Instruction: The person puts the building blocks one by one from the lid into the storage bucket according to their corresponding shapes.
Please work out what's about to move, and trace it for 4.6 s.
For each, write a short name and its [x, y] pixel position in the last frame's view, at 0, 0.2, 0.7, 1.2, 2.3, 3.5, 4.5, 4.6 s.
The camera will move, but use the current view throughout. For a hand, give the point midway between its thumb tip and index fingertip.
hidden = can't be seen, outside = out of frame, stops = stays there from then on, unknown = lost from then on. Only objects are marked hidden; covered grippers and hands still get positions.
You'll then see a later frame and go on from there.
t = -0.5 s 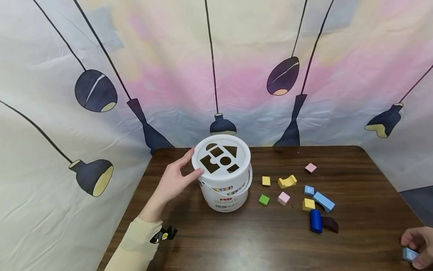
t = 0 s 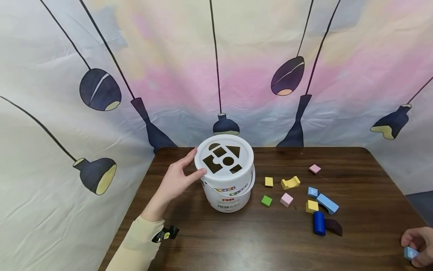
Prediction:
small light blue block: hidden hidden [363, 198] [330, 177] [255, 154] [237, 167] hidden hidden

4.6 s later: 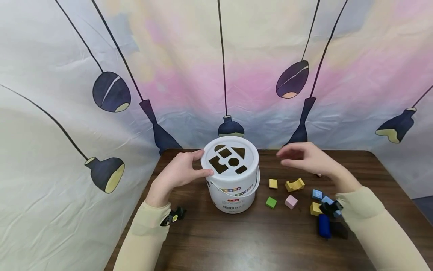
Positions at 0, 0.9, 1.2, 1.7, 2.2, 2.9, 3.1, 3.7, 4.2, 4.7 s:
flat pink block: [319, 172] [319, 172] [319, 172] [319, 172] [319, 171] [320, 172] [320, 172] [321, 168] [320, 161] [306, 153]
right hand: [275, 160] [327, 183] [324, 178] [317, 170] [313, 169] [316, 173] [316, 173] [316, 168] [315, 161] [301, 151]

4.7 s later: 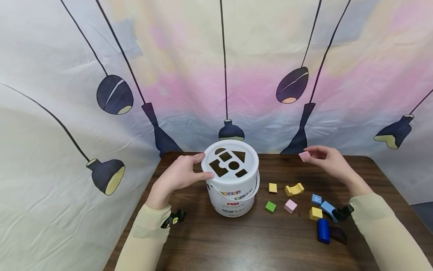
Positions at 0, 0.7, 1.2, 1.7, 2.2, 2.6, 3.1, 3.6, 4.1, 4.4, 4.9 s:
flat pink block: [305, 157] [276, 146] [252, 147] [233, 146] [223, 145] [221, 146] [220, 148] hidden hidden hidden hidden
right hand: [300, 155] [272, 145] [246, 146] [225, 146] [214, 145] [212, 147] [212, 148] [212, 148] [221, 143] [244, 142] [289, 161]

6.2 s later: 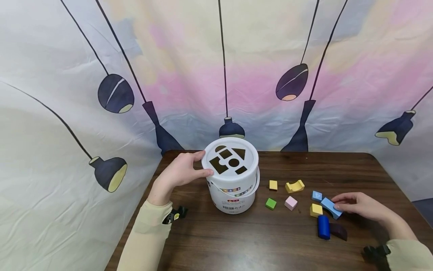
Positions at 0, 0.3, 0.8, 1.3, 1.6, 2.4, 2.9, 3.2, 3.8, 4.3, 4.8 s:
light blue arch block: [331, 208] [331, 208] [331, 208] [332, 208] [332, 205] [331, 192] [326, 184] [317, 178] [291, 160] [269, 152] [251, 148]
right hand: [330, 205] [330, 205] [330, 207] [330, 207] [331, 205] [330, 194] [325, 186] [316, 179] [289, 162] [266, 154] [248, 151]

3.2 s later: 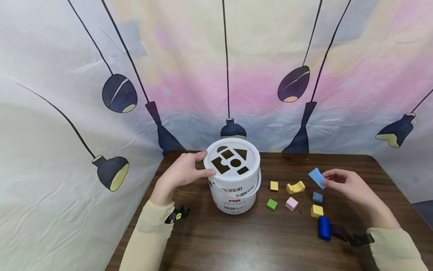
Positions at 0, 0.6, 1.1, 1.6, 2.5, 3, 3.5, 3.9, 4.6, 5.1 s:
light blue arch block: [318, 178] [293, 161] [271, 153] [253, 148] [221, 160] [220, 162] [219, 162] hidden hidden hidden
right hand: [317, 180] [291, 163] [267, 154] [250, 151] [213, 164] [217, 164] [216, 164] [219, 167] [247, 157] [279, 165]

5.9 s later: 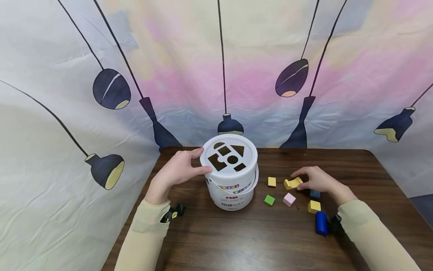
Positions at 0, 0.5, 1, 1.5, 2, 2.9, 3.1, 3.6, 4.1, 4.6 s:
yellow arch block: [293, 183] [292, 183] [293, 182] [291, 181] [290, 182] [288, 177] [288, 174] [285, 169] [279, 157] [272, 148]
dark blue cylinder block: [321, 223] [316, 222] [307, 218] [303, 217] [312, 220] [301, 217] [304, 218] [311, 221] [304, 219] [305, 219]
right hand: [289, 183] [290, 186] [291, 186] [292, 186] [291, 185] [289, 182] [289, 179] [288, 168] [283, 158] [277, 151]

